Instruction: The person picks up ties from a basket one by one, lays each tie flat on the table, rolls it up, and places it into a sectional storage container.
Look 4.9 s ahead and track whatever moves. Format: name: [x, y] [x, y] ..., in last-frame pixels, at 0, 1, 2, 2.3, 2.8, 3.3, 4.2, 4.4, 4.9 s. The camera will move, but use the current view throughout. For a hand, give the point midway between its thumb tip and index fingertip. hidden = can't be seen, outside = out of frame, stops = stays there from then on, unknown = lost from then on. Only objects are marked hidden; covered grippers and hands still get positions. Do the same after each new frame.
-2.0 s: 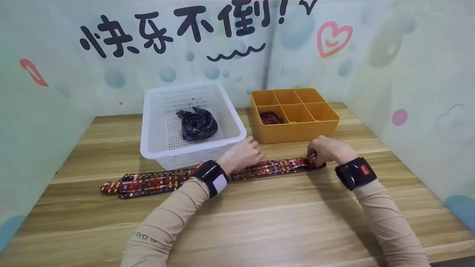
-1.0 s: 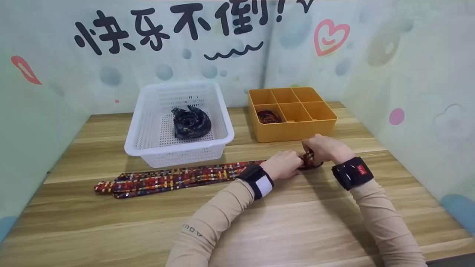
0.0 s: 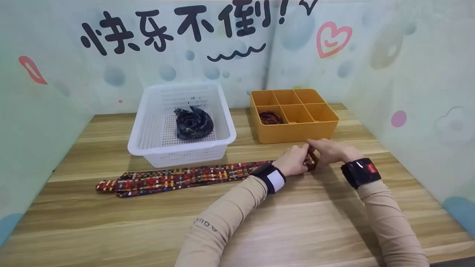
red multicolored patterned tie: [215, 174] [216, 174] [214, 175] [211, 175] [211, 175] [208, 175] [206, 176] stops
left hand: [306, 154] [298, 158] [292, 158] [287, 159] [284, 164] [276, 162] [271, 162] stops
right hand: [310, 155] [301, 156] [293, 155] [292, 156] [289, 156] [283, 159] [280, 159] [277, 158] [275, 158]

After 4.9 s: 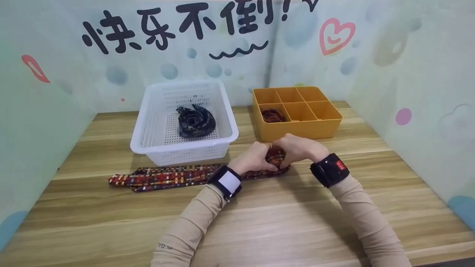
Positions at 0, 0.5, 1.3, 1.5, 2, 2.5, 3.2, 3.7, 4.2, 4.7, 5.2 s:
red multicolored patterned tie: [206, 174] [203, 175] [200, 176] [199, 176] [201, 175] [240, 173] [242, 173] [257, 165] [255, 172] [255, 165] [259, 168]
left hand: [275, 157] [267, 160] [262, 162] [258, 166] [259, 162] [262, 161] [257, 162] [251, 165] [266, 158] [249, 162] [261, 160]
right hand: [277, 156] [272, 154] [268, 158] [264, 158] [268, 158] [267, 158] [261, 158] [264, 160] [267, 157] [260, 159] [266, 157]

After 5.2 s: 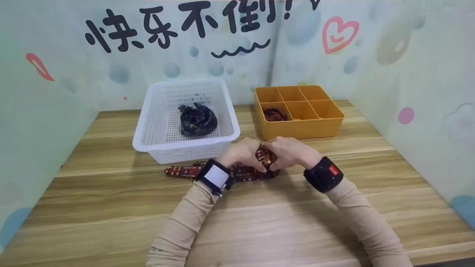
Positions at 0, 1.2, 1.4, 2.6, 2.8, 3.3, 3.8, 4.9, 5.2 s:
left hand: [262, 158] [255, 159] [249, 162] [257, 159] [260, 157] [253, 159] [254, 157] [248, 160] [255, 160]

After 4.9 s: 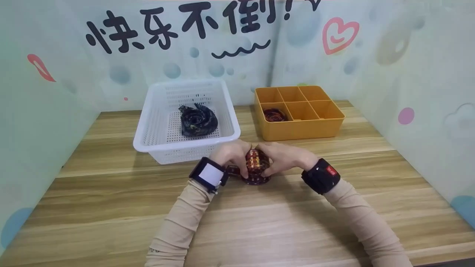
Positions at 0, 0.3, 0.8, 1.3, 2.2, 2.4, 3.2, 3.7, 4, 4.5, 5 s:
red multicolored patterned tie: [255, 165] [260, 166] [259, 167] [257, 165] [253, 166] [250, 165] [240, 169] [247, 165] [257, 162] [299, 128] [311, 95]
left hand: [249, 161] [256, 160] [253, 162] [249, 160] [248, 153] [245, 153] [239, 161] [249, 156] [262, 144] [273, 122] [277, 127]
right hand: [260, 159] [262, 159] [263, 160] [260, 159] [255, 146] [251, 152] [239, 161] [247, 158] [258, 152] [300, 123] [313, 88]

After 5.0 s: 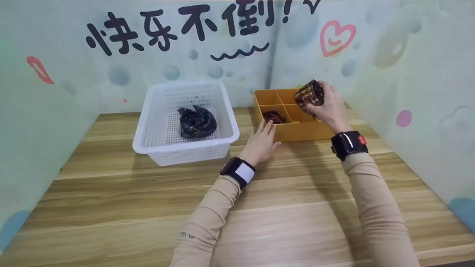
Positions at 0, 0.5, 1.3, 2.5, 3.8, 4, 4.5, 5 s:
red multicolored patterned tie: [309, 96] [295, 105] [293, 111] [301, 111] stops
dark blue floral tie: [197, 122] [197, 122] [197, 122] [197, 122] [209, 120] [209, 122] [204, 117] [221, 95]
right hand: [311, 89] [298, 98] [295, 110] [284, 110] [276, 126] [276, 127] [274, 124] [270, 107]

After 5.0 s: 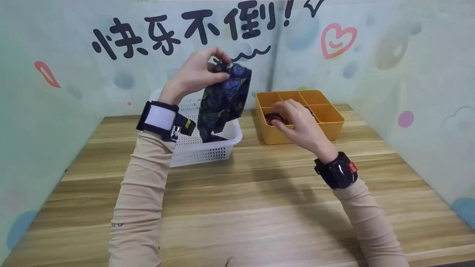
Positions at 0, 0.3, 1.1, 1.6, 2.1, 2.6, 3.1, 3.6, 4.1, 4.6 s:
dark blue floral tie: [223, 98] [252, 97] [275, 114] [288, 107] [285, 107] [274, 98] [268, 123] [260, 165] [250, 171] [245, 174]
left hand: [228, 66] [255, 67] [263, 111] [228, 130] [221, 125] [200, 105] [157, 129] [134, 161] [127, 180] [116, 179]
right hand: [271, 109] [271, 94] [307, 84] [341, 71] [350, 70] [360, 75] [380, 88] [375, 117] [349, 144] [342, 147]

